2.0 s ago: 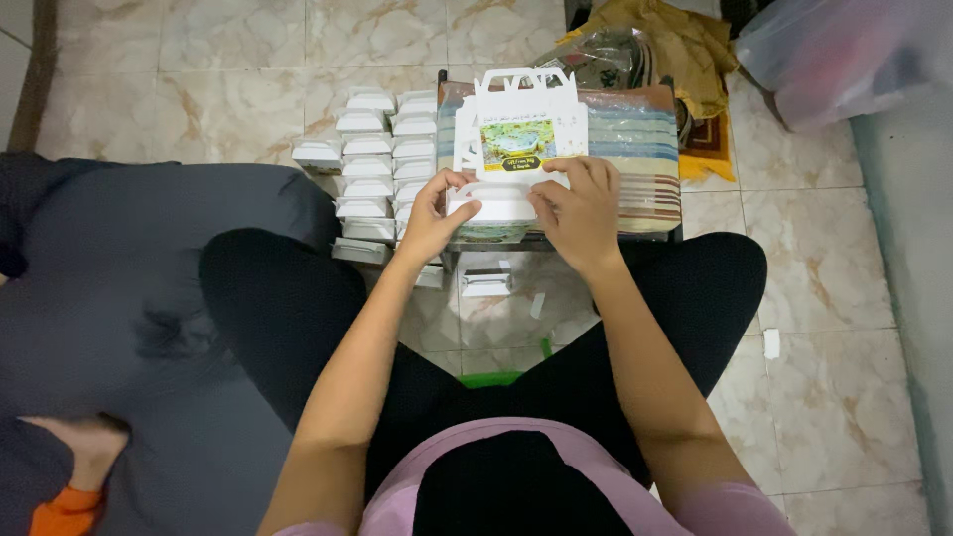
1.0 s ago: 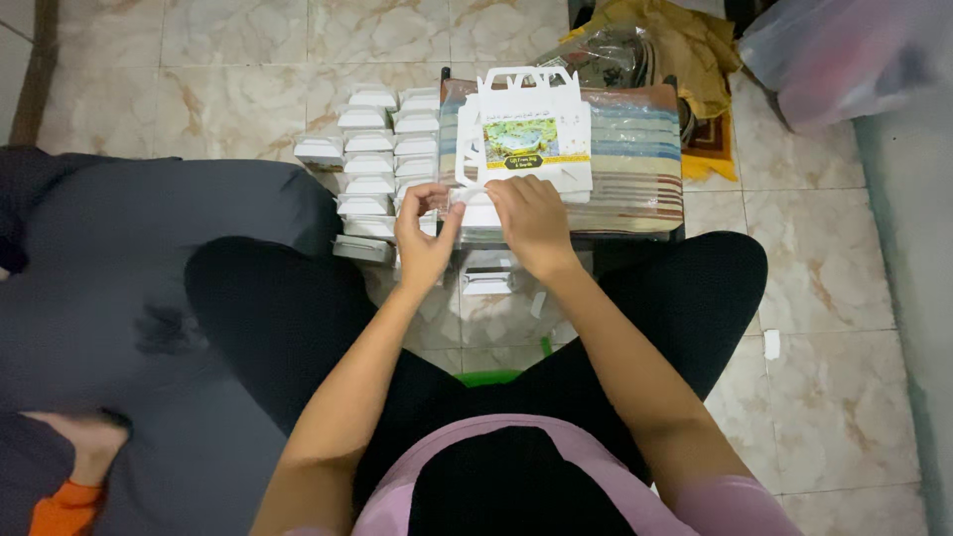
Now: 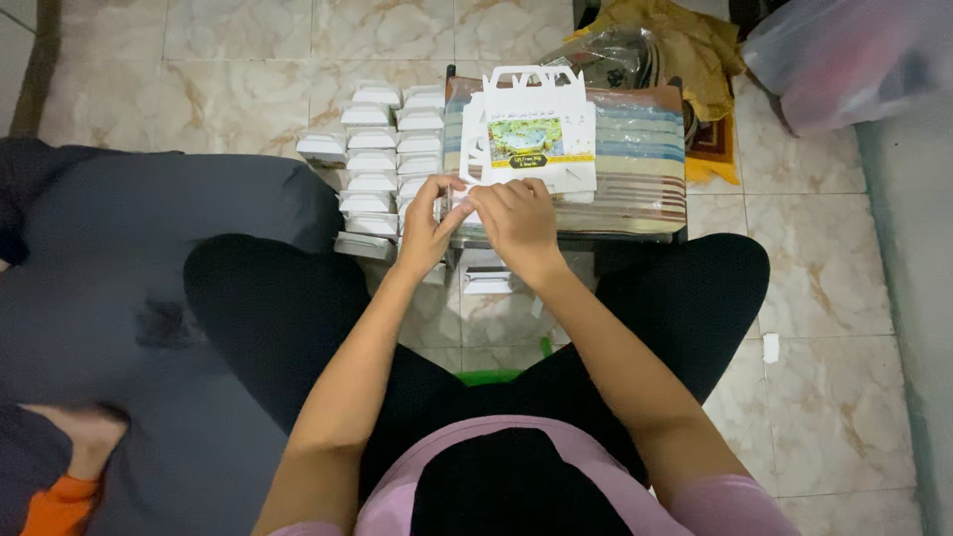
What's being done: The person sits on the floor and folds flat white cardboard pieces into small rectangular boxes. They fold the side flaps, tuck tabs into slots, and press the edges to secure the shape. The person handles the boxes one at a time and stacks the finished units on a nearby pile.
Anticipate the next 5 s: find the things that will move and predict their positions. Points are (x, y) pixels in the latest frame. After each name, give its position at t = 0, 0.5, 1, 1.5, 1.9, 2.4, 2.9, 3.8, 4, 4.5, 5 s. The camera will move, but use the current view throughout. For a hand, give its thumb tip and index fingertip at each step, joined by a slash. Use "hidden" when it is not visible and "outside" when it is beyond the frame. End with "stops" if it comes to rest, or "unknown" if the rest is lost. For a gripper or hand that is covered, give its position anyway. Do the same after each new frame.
folded white printed gift box with handle: (482, 217) (483, 214) (482, 216) (481, 218) (482, 218) (482, 219) (481, 219) (488, 226) (494, 237) (458, 196) (482, 212)
left hand: (472, 204)/(459, 185) (459, 215)/(445, 192) (459, 213)/(445, 192) (452, 214)/(451, 193) (454, 213)/(453, 191) (462, 217)/(459, 194) (453, 205)/(465, 194) (469, 216)/(474, 189) (489, 242)/(473, 189) (472, 247)/(449, 227) (495, 240)/(457, 190)
right hand: (477, 202)/(476, 196) (466, 208)/(474, 201) (464, 202)/(469, 198) (468, 204)/(470, 204) (463, 198)/(465, 194) (479, 199)/(480, 197) (482, 194)/(485, 192) (488, 199)/(492, 195) (499, 195)/(500, 190) (550, 178)/(544, 184) (517, 203)/(510, 193)

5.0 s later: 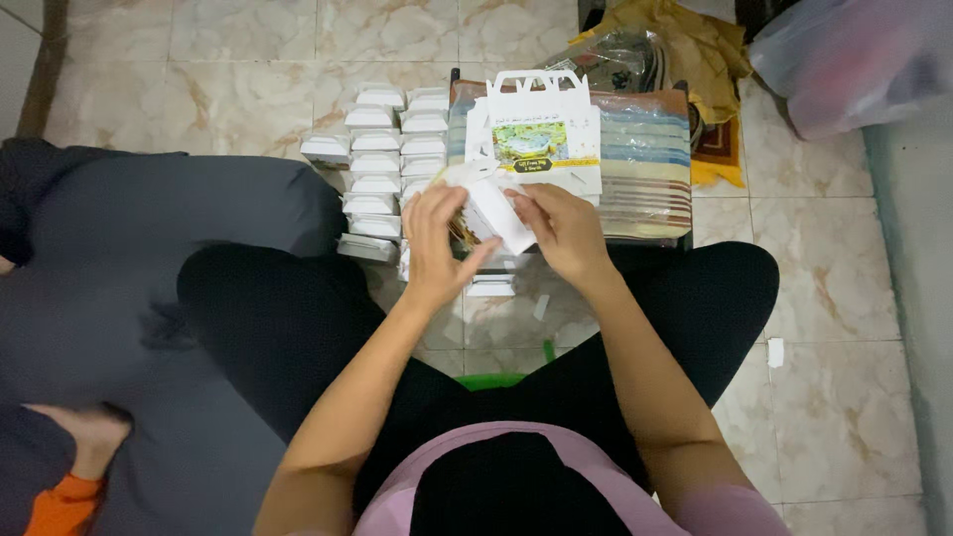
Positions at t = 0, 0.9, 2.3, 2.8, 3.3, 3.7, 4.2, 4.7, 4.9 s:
folded white printed gift box with handle: (484, 213) (491, 245) (502, 246) (503, 242) (499, 248) (495, 247) (471, 303) (488, 297) (486, 298)
left hand: (497, 241)/(459, 191) (485, 227)/(474, 201) (476, 223)/(481, 206) (472, 224)/(470, 192) (481, 238)/(467, 195) (487, 254)/(472, 198) (422, 239)/(419, 218) (482, 308)/(483, 287) (479, 289)/(476, 290)
right hand: (519, 203)/(512, 193) (489, 222)/(489, 213) (511, 215)/(513, 209) (561, 180)/(547, 171) (528, 202)/(532, 204) (529, 224)/(529, 212) (486, 291)/(485, 286) stops

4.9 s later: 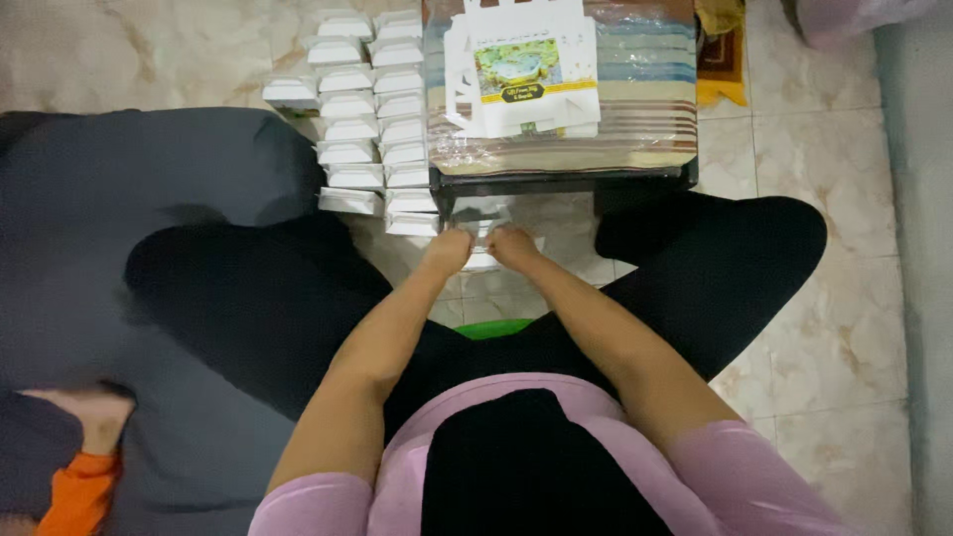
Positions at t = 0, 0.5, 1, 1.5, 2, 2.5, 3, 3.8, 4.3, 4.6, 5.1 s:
white printed cardboard box blank: (526, 64) (526, 64) (526, 64) (520, 90) (526, 76) (456, 116) (482, 152) (500, 129) (499, 126) (500, 126) (504, 118)
left hand: (471, 244)/(468, 245) (469, 258)/(473, 253) (474, 259)/(460, 259) (481, 181)/(468, 137) (484, 168)/(466, 125) (481, 156)/(416, 84) (506, 200)/(439, 92) (454, 136)/(464, 129) (451, 133)/(459, 128) (452, 133)/(459, 128) (469, 143)/(447, 103)
right hand: (479, 249)/(483, 247) (488, 248)/(486, 248) (493, 249)/(499, 242) (555, 134)/(587, 109) (557, 118)/(573, 112) (497, 194)/(504, 164) (518, 191)/(527, 124) (543, 142)/(543, 128) stops

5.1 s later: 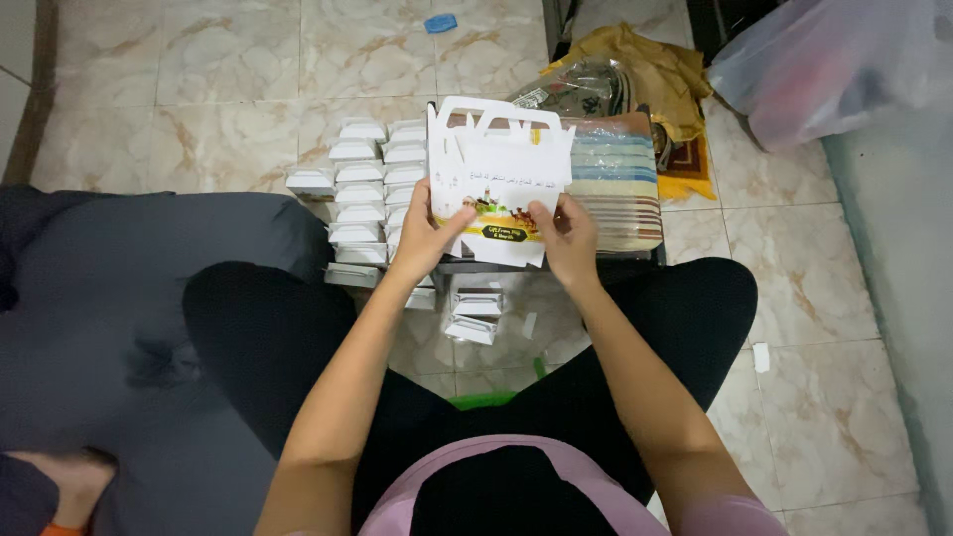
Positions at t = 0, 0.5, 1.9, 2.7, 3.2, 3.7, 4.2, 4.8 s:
white printed cardboard box blank: (499, 186) (499, 195) (440, 194) (475, 193) (504, 204) (505, 230) (520, 249) (514, 255)
left hand: (470, 209)/(452, 177) (476, 240)/(428, 166) (397, 181)/(399, 164) (408, 185)/(412, 174) (485, 251)/(481, 197) (479, 235)/(446, 183) (498, 255)/(489, 206) (500, 258)/(487, 227)
right hand: (533, 206)/(531, 202) (538, 238)/(542, 196) (529, 240)/(541, 173) (523, 234)/(533, 196) (554, 216)/(551, 199) (579, 225)/(561, 169) (574, 210)/(556, 197) (575, 220)/(577, 196)

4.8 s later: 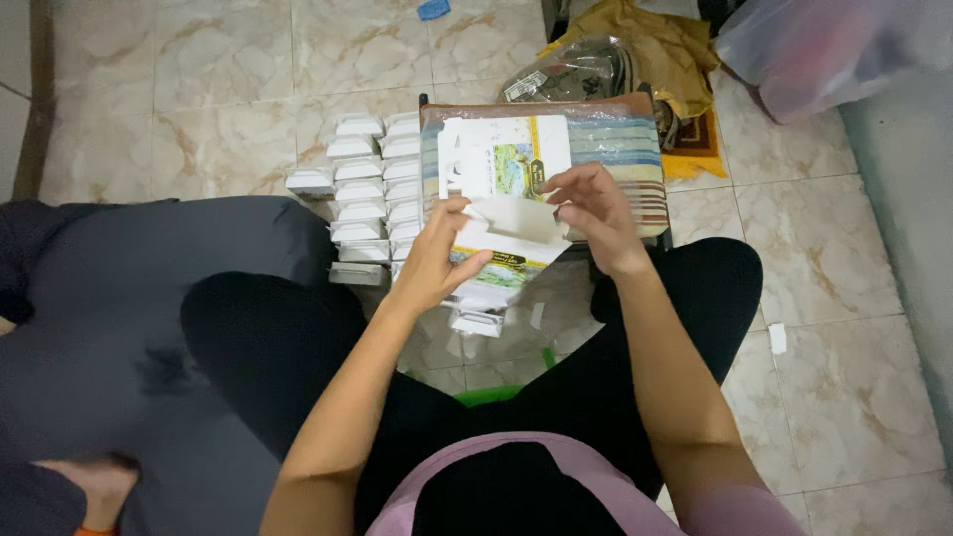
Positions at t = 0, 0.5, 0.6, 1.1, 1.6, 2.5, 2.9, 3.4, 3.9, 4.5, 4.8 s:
white printed cardboard box blank: (503, 250) (494, 230) (475, 226) (482, 233) (473, 237) (489, 239) (496, 238) (490, 219) (476, 188) (501, 225) (485, 197)
left hand: (490, 255)/(475, 224) (475, 239)/(459, 227) (454, 231)/(438, 217) (464, 245)/(441, 193) (470, 250)/(449, 188) (471, 240)/(448, 207) (483, 274)/(454, 236) (473, 242)/(450, 206) (492, 245)/(450, 214) (490, 248)/(464, 203) (470, 226)/(446, 195)
right hand: (563, 212)/(564, 188) (575, 184)/(562, 179) (571, 202)/(547, 178) (504, 249)/(525, 180) (501, 260)/(511, 211) (513, 235)/(519, 204) (504, 263)/(531, 210) (533, 215)/(532, 190) (479, 249)/(519, 180) (541, 197)/(530, 192) (520, 216)/(536, 180)

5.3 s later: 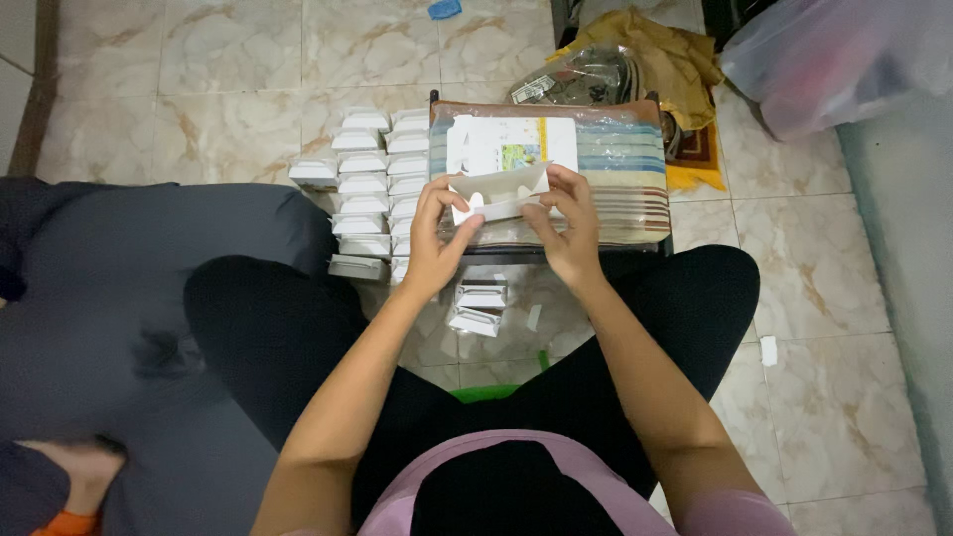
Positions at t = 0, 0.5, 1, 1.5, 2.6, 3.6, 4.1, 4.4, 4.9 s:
white printed cardboard box blank: (500, 198) (495, 205) (502, 224) (475, 191) (464, 192) (505, 245) (488, 224) stops
left hand: (477, 218)/(462, 211) (466, 219)/(453, 190) (482, 230)/(476, 214) (474, 236)/(440, 220) (500, 251)/(399, 159) (488, 231)/(470, 207) (468, 238)/(449, 224) (481, 245)/(459, 236) (484, 244)/(461, 236)
right hand: (522, 209)/(534, 203) (512, 227)/(523, 202) (524, 223)/(529, 208) (505, 234)/(575, 170) (502, 251)/(530, 177) (544, 232)/(527, 218) (543, 217)/(543, 226) (540, 216)/(544, 223) (536, 216)/(548, 208)

